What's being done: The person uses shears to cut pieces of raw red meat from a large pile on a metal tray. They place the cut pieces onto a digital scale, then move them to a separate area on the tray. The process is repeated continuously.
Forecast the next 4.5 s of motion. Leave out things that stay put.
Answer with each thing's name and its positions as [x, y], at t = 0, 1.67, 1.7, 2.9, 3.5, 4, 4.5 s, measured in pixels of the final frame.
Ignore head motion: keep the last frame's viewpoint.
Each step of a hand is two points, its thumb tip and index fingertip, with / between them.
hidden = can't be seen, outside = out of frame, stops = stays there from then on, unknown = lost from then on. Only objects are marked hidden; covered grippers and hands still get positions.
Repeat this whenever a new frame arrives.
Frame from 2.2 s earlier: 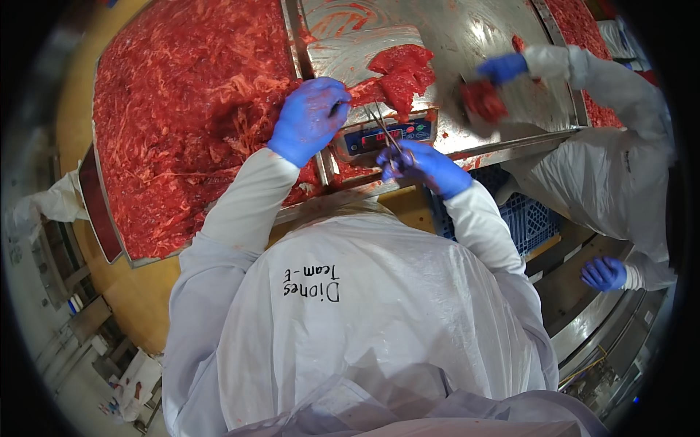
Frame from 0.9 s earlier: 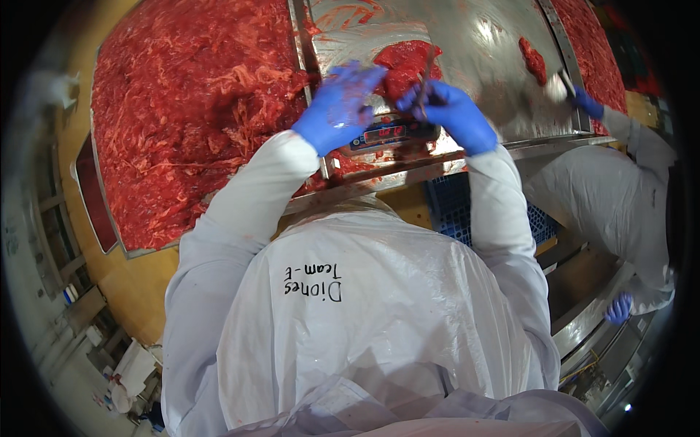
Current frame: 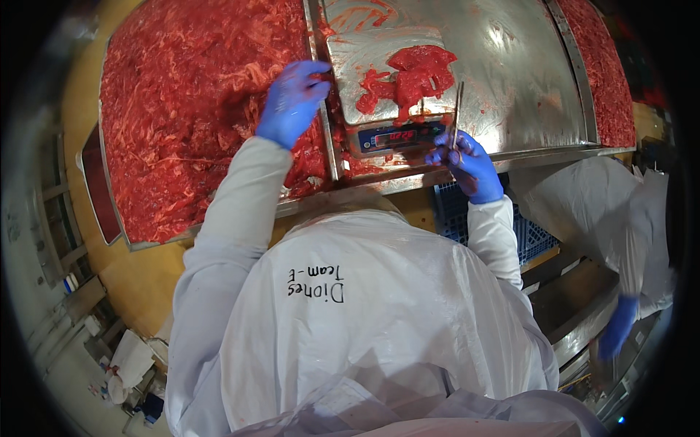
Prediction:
metal shears: [455, 126] [477, 101] [478, 105] [418, 126] [484, 133] [456, 60] [463, 70]
portion of raw red meat: hidden [307, 133] [311, 129] [420, 70] [420, 70] [420, 85] [484, 78]
left hand: [328, 84]/[324, 71] [305, 140]/[307, 133] [306, 134]/[309, 125] [277, 145]/[278, 131] [319, 101]/[325, 92] [396, 88]/[419, 51] [295, 175]/[294, 162]
right hand: [451, 154]/[437, 140] [458, 110]/[471, 91] [457, 122]/[469, 101] [420, 147]/[403, 142] [476, 155]/[465, 145] [420, 72]/[441, 49] [451, 76]/[464, 64]

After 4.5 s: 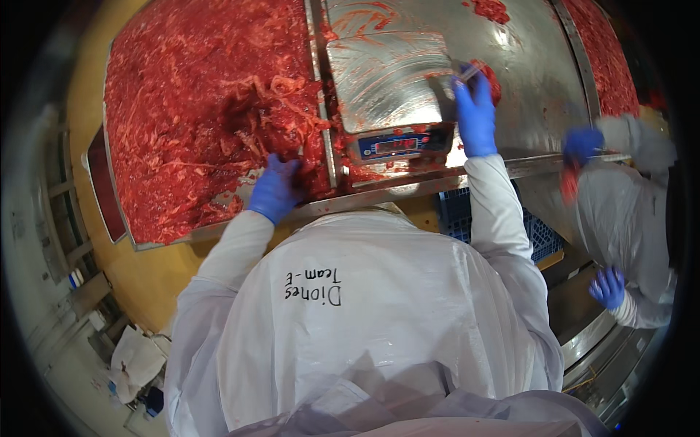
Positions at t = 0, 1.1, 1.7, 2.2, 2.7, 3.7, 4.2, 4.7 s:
metal shears: [465, 74] [463, 163] [422, 174] [397, 99] [486, 129] [408, 105] [452, 122] [477, 134]
portion of raw red meat: hidden [397, 91] [397, 91] [397, 91] [397, 91] [400, 91] [480, 73] [496, 82]
portion of raw red meat: hidden hidden hidden hidden hidden hidden [315, 138] [358, 41]
left hand: [297, 182]/[295, 168] [322, 200]/[324, 190] [313, 94]/[313, 71] [288, 151]/[290, 144] [316, 202]/[317, 196] [334, 104]/[335, 62] [298, 137]/[304, 119] [376, 52]/[389, 10]
right hand: [452, 81]/[466, 68] [438, 179]/[451, 155] [413, 186]/[411, 166] [404, 112]/[386, 113] [498, 160]/[467, 146] [384, 134]/[381, 112] [474, 85]/[481, 76] [461, 146]/[471, 134]

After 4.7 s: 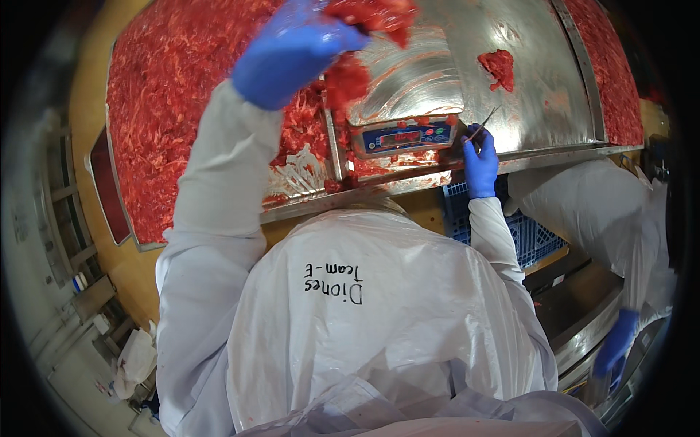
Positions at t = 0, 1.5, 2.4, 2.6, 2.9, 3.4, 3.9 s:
metal shears: [480, 127] hidden [422, 76] [335, 154] [404, 137] [480, 122] [479, 130]
portion of raw red meat: [361, 33] [392, 89] [405, 78] [404, 87] [473, 53] [480, 71] [480, 71]
portion of raw red meat: hidden hidden hidden hidden hidden [318, 105] [415, 80]
left hand: [380, 42]/[390, 2] [342, 100]/[344, 84] [393, 102]/[398, 56] [319, 87]/[311, 52] [304, 134]/[303, 113] [318, 116]/[329, 110] [357, 69]/[363, 43]
right hand: [464, 139]/[473, 127] [386, 38]/[400, 20] [407, 99]/[403, 90] [346, 170]/[333, 141] [422, 53]/[435, 33] [460, 136]/[467, 124] [462, 143]/[467, 130]

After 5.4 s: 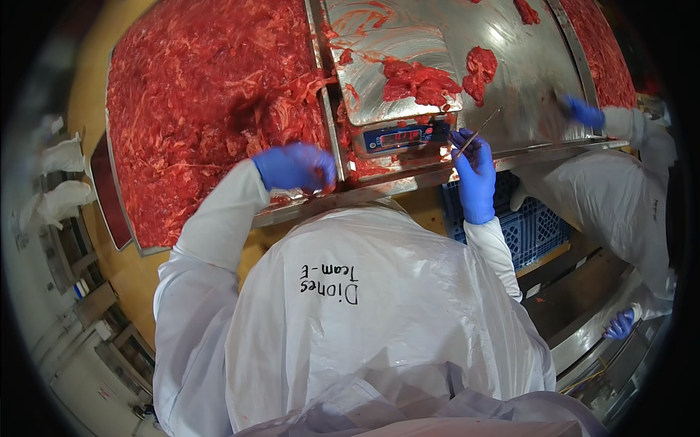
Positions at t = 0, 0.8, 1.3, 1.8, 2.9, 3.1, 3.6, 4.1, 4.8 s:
metal shears: [474, 135] [463, 138] [492, 144] [460, 72] [421, 126] [421, 124] [406, 125] [397, 98] [452, 132]
left hand: [322, 191]/[328, 187] [335, 173]/[343, 157] [314, 131]/[313, 123] [390, 97]/[383, 59] [382, 114]/[379, 107] [374, 124]/[372, 118] [361, 106]/[362, 96] [325, 128]/[324, 121] [327, 81]/[316, 46]
right hand: [454, 151]/[461, 132] [445, 158]/[451, 136] [469, 158]/[473, 146] [426, 98]/[434, 68] [427, 158]/[416, 145] [424, 155]/[415, 148] [416, 145]/[402, 145] [398, 103]/[387, 107] [451, 156]/[444, 144]

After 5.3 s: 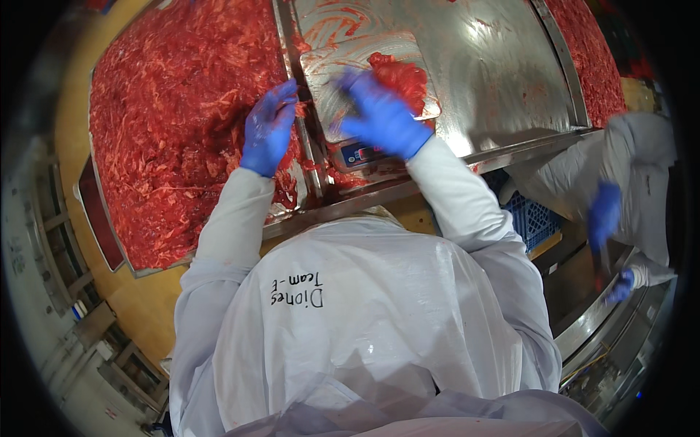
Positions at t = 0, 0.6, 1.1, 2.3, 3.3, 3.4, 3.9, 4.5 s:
metal shears: [444, 140] [455, 140] [460, 132] [456, 147] [433, 77] [385, 121] [389, 133] [388, 149]
portion of raw red meat: [398, 81] [485, 77] [485, 77] hidden hidden hidden hidden hidden
portion of raw red meat: hidden hidden [314, 139] [383, 74] [369, 87] [376, 85] [382, 82] [382, 82]
left hand: [292, 107]/[291, 84] [199, 156]/[188, 154] [306, 161]/[307, 153] [290, 148]/[289, 129] [328, 102]/[321, 89] [343, 114]/[337, 101] [359, 111]/[354, 103] [347, 115]/[341, 104]
right hand: [337, 119]/[337, 80] [438, 153]/[456, 134] [440, 143]/[454, 128] [439, 159]/[450, 143] [414, 102]/[406, 85] [390, 140]/[384, 129] [395, 163]/[391, 154] [393, 168]/[382, 166]

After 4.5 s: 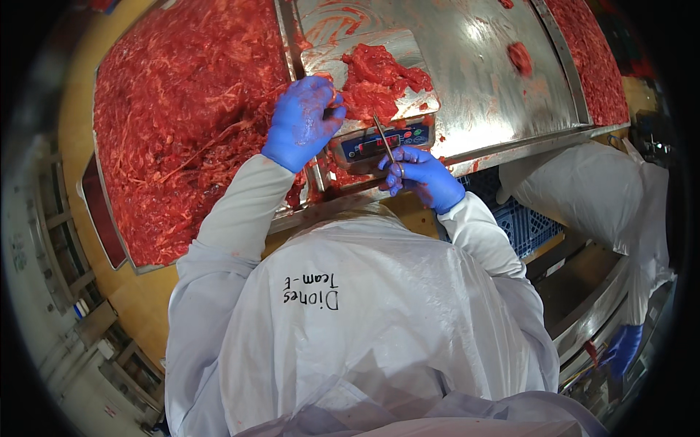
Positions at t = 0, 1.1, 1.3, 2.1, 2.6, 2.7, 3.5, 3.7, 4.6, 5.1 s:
metal shears: [386, 143] [368, 128] [364, 117] [460, 131] [379, 155] [353, 182] [425, 144] [430, 138] [310, 152] [372, 160]
portion of raw red meat: [378, 79] [378, 79] [378, 79] [378, 79] [378, 79] [378, 79] [378, 79] [378, 79] [378, 79] [449, 73]
left hand: [345, 110]/[339, 99] [339, 109]/[332, 102] [346, 124]/[338, 115] [253, 142]/[250, 131] [290, 132]/[286, 113] [300, 166]/[294, 151] [323, 132]/[321, 121] [323, 127]/[320, 117] [286, 111]/[281, 105] [295, 141]/[290, 133]
right hand: [392, 161]/[381, 160] [371, 142]/[365, 145] [371, 132]/[363, 138] [443, 155]/[445, 150] [385, 173]/[379, 171] [370, 196]/[367, 201] [424, 172]/[413, 165] [433, 165]/[421, 158] [334, 169]/[326, 120] [428, 78]/[450, 59]

